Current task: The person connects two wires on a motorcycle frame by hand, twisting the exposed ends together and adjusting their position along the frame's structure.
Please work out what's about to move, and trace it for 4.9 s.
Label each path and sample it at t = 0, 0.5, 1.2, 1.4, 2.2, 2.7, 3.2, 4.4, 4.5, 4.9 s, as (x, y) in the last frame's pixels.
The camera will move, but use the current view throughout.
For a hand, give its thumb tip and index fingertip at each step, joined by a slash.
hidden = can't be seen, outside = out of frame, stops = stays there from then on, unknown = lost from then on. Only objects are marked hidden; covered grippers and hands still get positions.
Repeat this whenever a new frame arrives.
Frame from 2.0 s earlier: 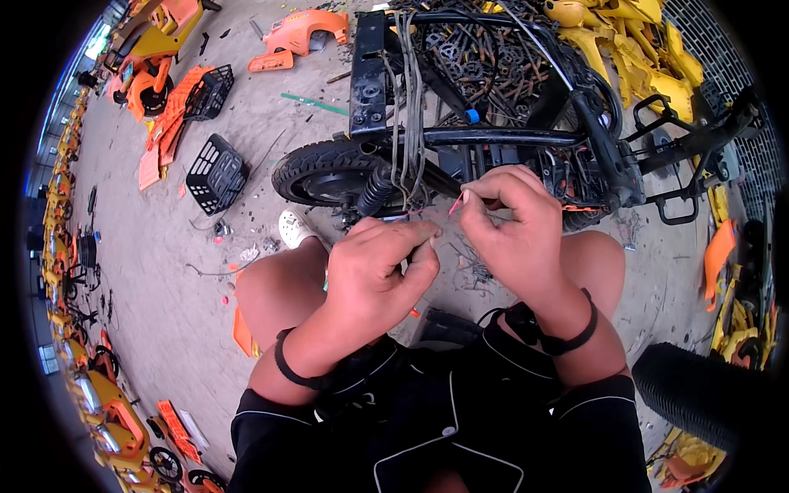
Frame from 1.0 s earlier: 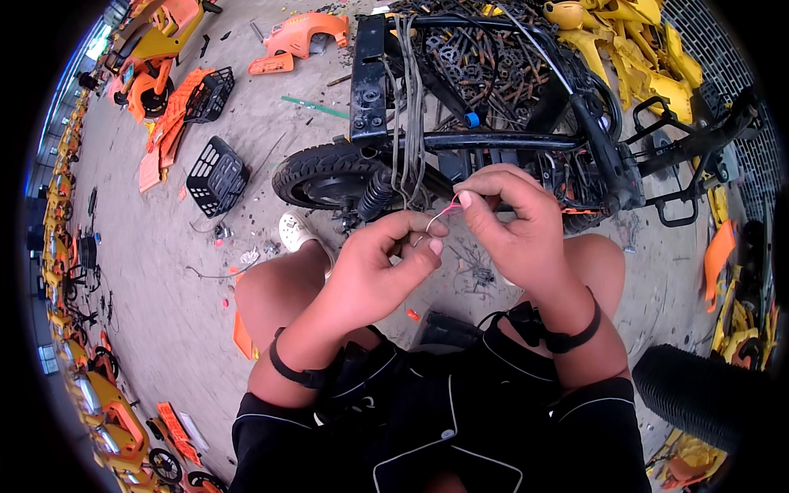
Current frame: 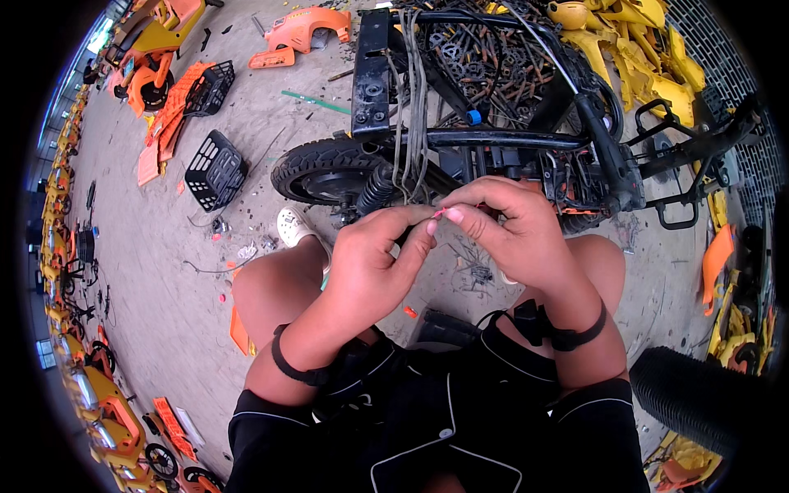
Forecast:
thin red wire: (440, 213) (453, 212) (453, 223) (445, 217) (457, 184) (447, 196) (444, 209) (445, 209) (446, 210) (441, 192)
short bare silver wire: hidden hidden hidden hidden hidden hidden hidden (431, 216) (432, 216) (444, 229)
left hand: (431, 226)/(436, 214) (431, 230)/(435, 206) (438, 235)/(439, 232) (428, 224)/(435, 225) (431, 223)/(443, 210) (426, 228)/(436, 218) (428, 228)/(435, 219) (425, 230)/(428, 217) (425, 231)/(428, 217) (436, 243)/(444, 235)
right hand: (450, 219)/(444, 205) (461, 225)/(455, 191) (471, 200)/(472, 181) (461, 230)/(474, 220) (450, 227)/(448, 200) (440, 223)/(447, 212) (451, 216)/(459, 209) (457, 230)/(452, 203) (455, 229)/(450, 205) (457, 229)/(448, 213)

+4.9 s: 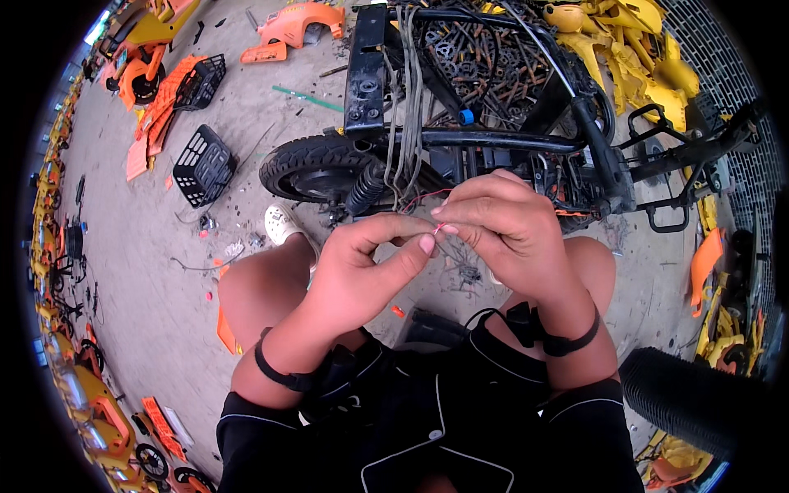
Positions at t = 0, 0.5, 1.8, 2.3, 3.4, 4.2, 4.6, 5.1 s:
thin red wire: (434, 194) (438, 199) (432, 209) (443, 229) (428, 210) (443, 205) (438, 221) (446, 233)
short bare silver wire: (436, 230) hidden hidden (436, 243) (417, 218) (430, 221) (426, 230) hidden
left hand: (428, 245)/(436, 236) (415, 237)/(416, 223) (419, 255)/(427, 238) (418, 259)/(426, 244) (404, 231)/(409, 222) (417, 246)/(428, 240) (424, 242)/(444, 235) (436, 256)/(450, 249)
right hand: (450, 231)/(441, 215) (447, 223)/(446, 205) (448, 244)/(454, 239) (451, 239)/(458, 234) (434, 228)/(432, 213) (472, 209)/(458, 190) (463, 224)/(448, 206) (459, 233)/(464, 221)

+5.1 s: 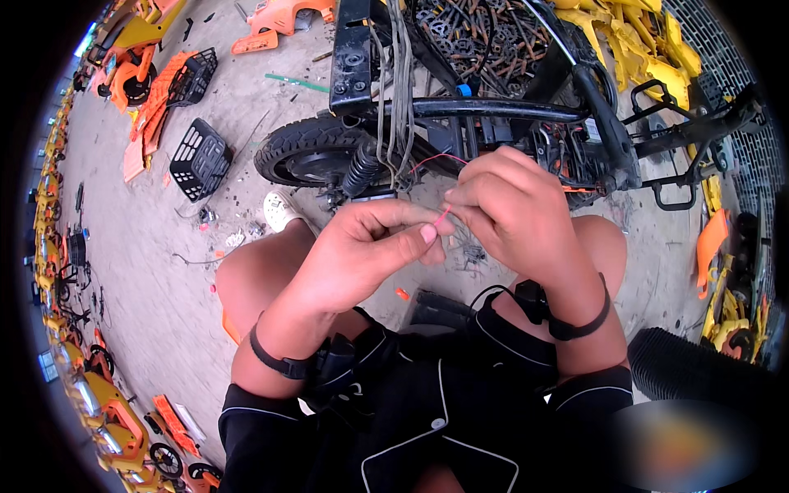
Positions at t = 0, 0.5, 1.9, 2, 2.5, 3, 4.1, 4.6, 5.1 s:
thin red wire: (445, 210) (433, 204) (421, 177) (420, 176) (408, 167) (394, 163) (395, 179) (413, 173) (397, 193)
left hand: (435, 234)/(450, 226) (428, 227)/(443, 215) (427, 217)/(428, 196) (423, 218)/(426, 199) (425, 221)/(430, 207) (425, 212)/(424, 197) (416, 224)/(427, 211) (419, 232)/(426, 225) (415, 231)/(424, 220)
right hand: (459, 209)/(463, 196) (432, 212)/(444, 202) (445, 212)/(445, 193) (443, 211)/(442, 196) (456, 199)/(458, 186) (435, 209)/(439, 193) (451, 214)/(460, 213) (463, 206)/(474, 203) (485, 196)/(486, 181)

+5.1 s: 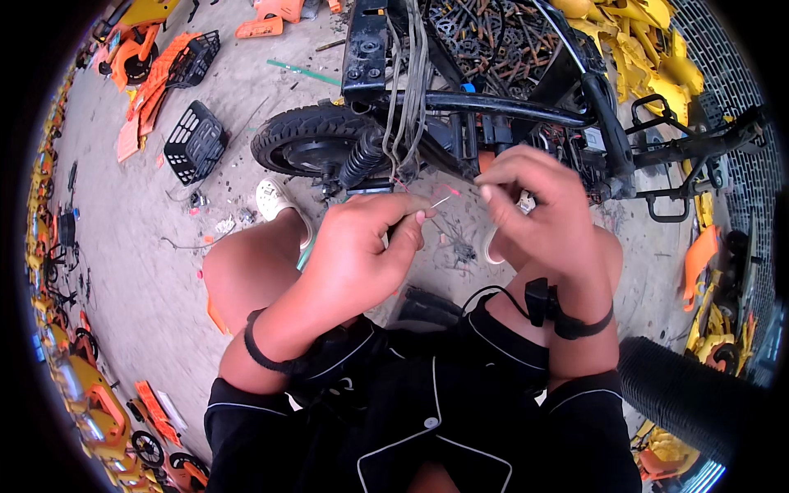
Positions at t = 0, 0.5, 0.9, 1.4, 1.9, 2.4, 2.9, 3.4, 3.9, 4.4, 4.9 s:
thin red wire: (401, 185) (401, 175) (415, 182) (433, 191) (434, 171) (444, 202) (450, 197) (442, 188) (436, 170) (438, 173) (439, 179)
left hand: (416, 224)/(426, 213) (422, 218)/(432, 202) (439, 216)/(438, 205) (430, 204)/(437, 190) (429, 205)/(433, 182) (430, 216)/(438, 202) (435, 212)/(444, 202) (431, 206)/(441, 192) (427, 202)/(435, 181) (431, 207)/(441, 187) (432, 214)/(446, 197)
right hand: (488, 194)/(491, 178) (457, 193)/(456, 174) (448, 200)/(448, 182) (442, 198)/(445, 183) (444, 199)/(447, 181) (448, 207)/(458, 199) (453, 199)/(452, 193) (470, 195)/(467, 189) (452, 204)/(456, 182) (453, 199)/(460, 187) (456, 206)/(462, 199)

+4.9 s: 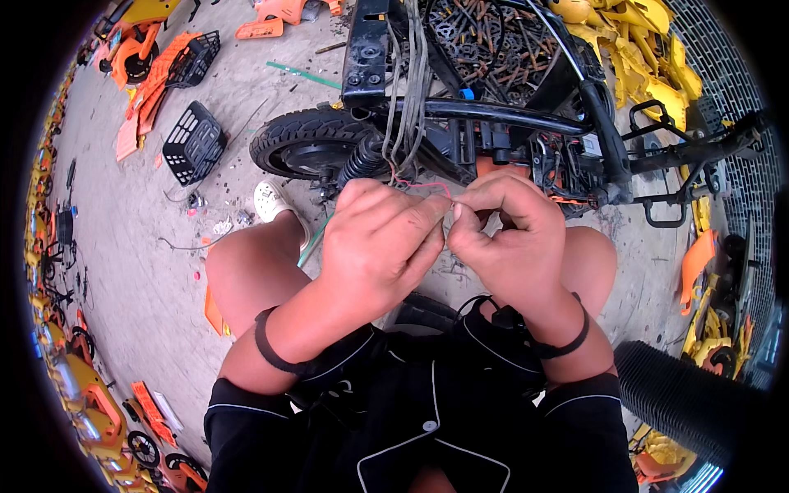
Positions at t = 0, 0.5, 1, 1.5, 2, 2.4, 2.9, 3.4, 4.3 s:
thin red wire: (436, 186) (437, 173) (430, 189) (447, 199) (454, 199) (446, 205) (447, 204) (449, 203) (440, 212)
left hand: (429, 221)/(444, 204) (427, 211)/(440, 192) (429, 224)/(446, 207) (436, 220)/(443, 204) (430, 216)/(442, 217) (436, 226)/(452, 222) stops
right hand: (453, 213)/(460, 206) (454, 206)/(453, 183) (457, 215)/(464, 203) (468, 206)/(474, 198) (475, 200)/(460, 183) (471, 199)/(452, 186) (471, 197)/(457, 185) (473, 192)/(460, 185) (449, 204)/(428, 192)

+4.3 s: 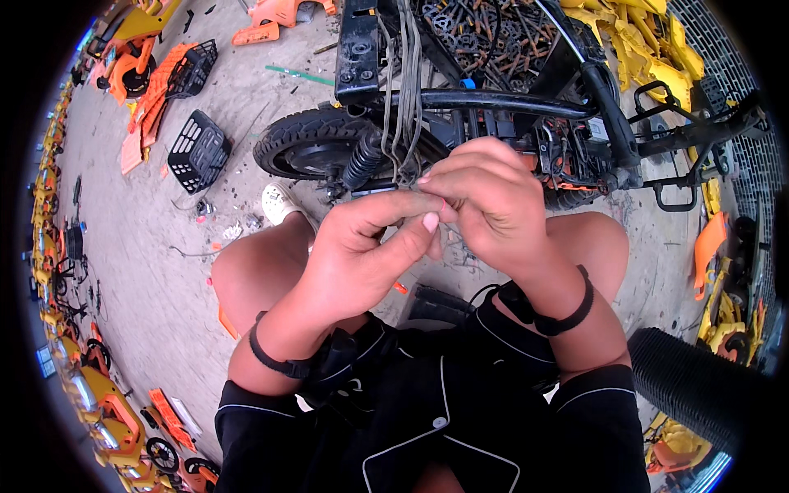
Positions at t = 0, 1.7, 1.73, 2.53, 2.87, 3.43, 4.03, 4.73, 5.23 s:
thin red wire: (444, 205) (418, 176) (417, 175) (420, 180) (423, 174) (418, 173) (412, 177) (443, 186) (446, 187)
left hand: (432, 220)/(450, 216) (424, 219)/(431, 206) (423, 218)/(430, 205) (423, 223)/(429, 207) (425, 217)/(432, 205) (419, 210)/(428, 197) (419, 208)/(429, 195) (432, 212)/(452, 204) (427, 205)/(454, 209)
right hand: (453, 196)/(430, 186) (437, 209)/(446, 194) (437, 208)/(444, 194) (441, 208)/(446, 194) (442, 208)/(442, 189) (444, 210)/(441, 191) (448, 192)/(452, 186) (463, 179)/(449, 165) (473, 177)/(452, 164)

